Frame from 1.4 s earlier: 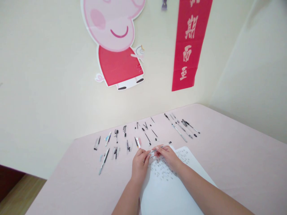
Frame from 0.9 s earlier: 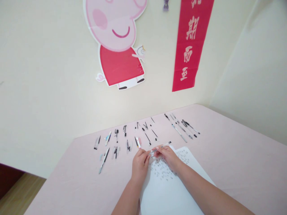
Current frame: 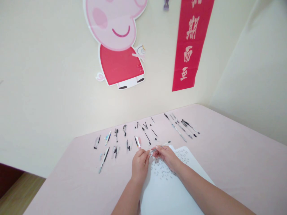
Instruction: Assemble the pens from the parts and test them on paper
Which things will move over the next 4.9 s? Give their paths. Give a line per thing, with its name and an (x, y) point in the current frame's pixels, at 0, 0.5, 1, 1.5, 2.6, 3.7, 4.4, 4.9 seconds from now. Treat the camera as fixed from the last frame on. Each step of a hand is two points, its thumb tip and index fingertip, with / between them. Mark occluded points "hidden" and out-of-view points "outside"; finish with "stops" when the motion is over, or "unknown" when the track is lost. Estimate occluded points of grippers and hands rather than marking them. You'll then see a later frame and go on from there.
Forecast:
thin gray pen refill: hidden hidden hidden (154, 147) (158, 144) (164, 120) stops
left hand: (149, 154)/(152, 152) (149, 154)/(152, 151) (149, 154)/(153, 154) (148, 153)/(150, 152) (146, 153)/(144, 144) (148, 156)/(148, 148) stops
right hand: (156, 146)/(152, 150) (156, 147)/(151, 150) (155, 147)/(151, 151) (161, 141)/(160, 143) (170, 144)/(169, 147) (167, 124)/(167, 124) (161, 137)/(160, 138) (154, 143)/(157, 145)

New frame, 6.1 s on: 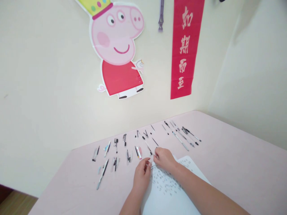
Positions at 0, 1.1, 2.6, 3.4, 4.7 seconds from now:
clear pen barrel: hidden (140, 158) (132, 159) (135, 158) (140, 161)
black ink refill: (155, 142) (155, 142) (150, 152) (149, 156) (140, 161)
left hand: (150, 164)/(150, 160) (144, 158)/(145, 162) (134, 157)/(134, 158) (140, 157)/(140, 157) (148, 160)/(147, 158)
right hand: (155, 156)/(156, 157) (163, 151)/(163, 150) (162, 154)/(162, 154) (161, 155)/(162, 155) (156, 158)/(156, 157)

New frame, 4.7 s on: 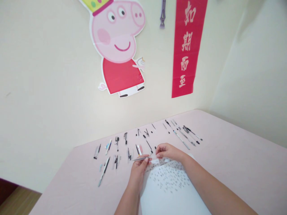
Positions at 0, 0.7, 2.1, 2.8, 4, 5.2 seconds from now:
small black end cap: (156, 148) (156, 148) (155, 147) (151, 151) stops
left hand: (149, 159)/(148, 156) (148, 158)/(148, 156) (145, 157)/(144, 155) (142, 156)/(142, 154) stops
right hand: (156, 157)/(157, 155) (156, 151)/(158, 151) (156, 149)/(153, 148) (152, 153)/(151, 153) stops

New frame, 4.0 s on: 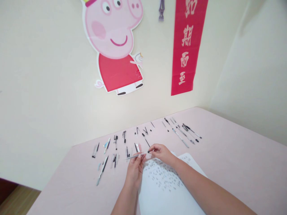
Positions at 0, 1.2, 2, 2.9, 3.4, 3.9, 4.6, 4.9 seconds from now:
right hand: (150, 153)/(149, 152) (149, 153)/(149, 152) (149, 152)/(151, 154) (149, 151)/(152, 157) (149, 152)/(150, 153) (149, 154)/(149, 153) (149, 151)/(152, 155) (150, 150)/(153, 158)

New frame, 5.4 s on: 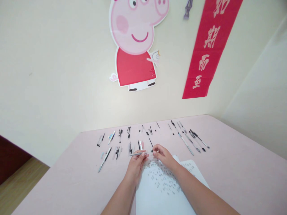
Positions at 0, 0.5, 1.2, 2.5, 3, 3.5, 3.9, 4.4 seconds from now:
right hand: (153, 152)/(154, 153) (154, 148)/(156, 158) (154, 149)/(155, 158) (153, 149)/(155, 159) (153, 150)/(155, 157) (152, 152)/(154, 156) (153, 151)/(156, 159) (153, 151)/(156, 160)

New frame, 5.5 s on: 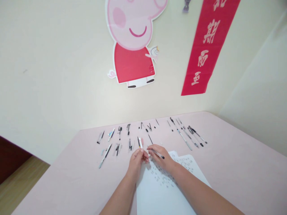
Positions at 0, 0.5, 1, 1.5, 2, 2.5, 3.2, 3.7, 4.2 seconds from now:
clear pen barrel: (156, 153) (155, 153) (152, 159) (152, 159) (154, 156) (153, 159) (153, 158) (153, 158) (159, 156)
small black end cap: (163, 158) (164, 146) (157, 152) (157, 153) (160, 149) (158, 151) (158, 151) (157, 152) (167, 159)
left hand: (145, 150)/(146, 157) (136, 148)/(139, 152) (138, 150)/(140, 155) stops
right hand: (150, 152)/(146, 152) (145, 160)/(147, 160) (148, 168)/(147, 169) (149, 168)/(147, 169) (149, 166)/(148, 167) (152, 167)/(148, 167) (152, 167)/(149, 168) (152, 167)/(148, 168) (151, 157)/(148, 157)

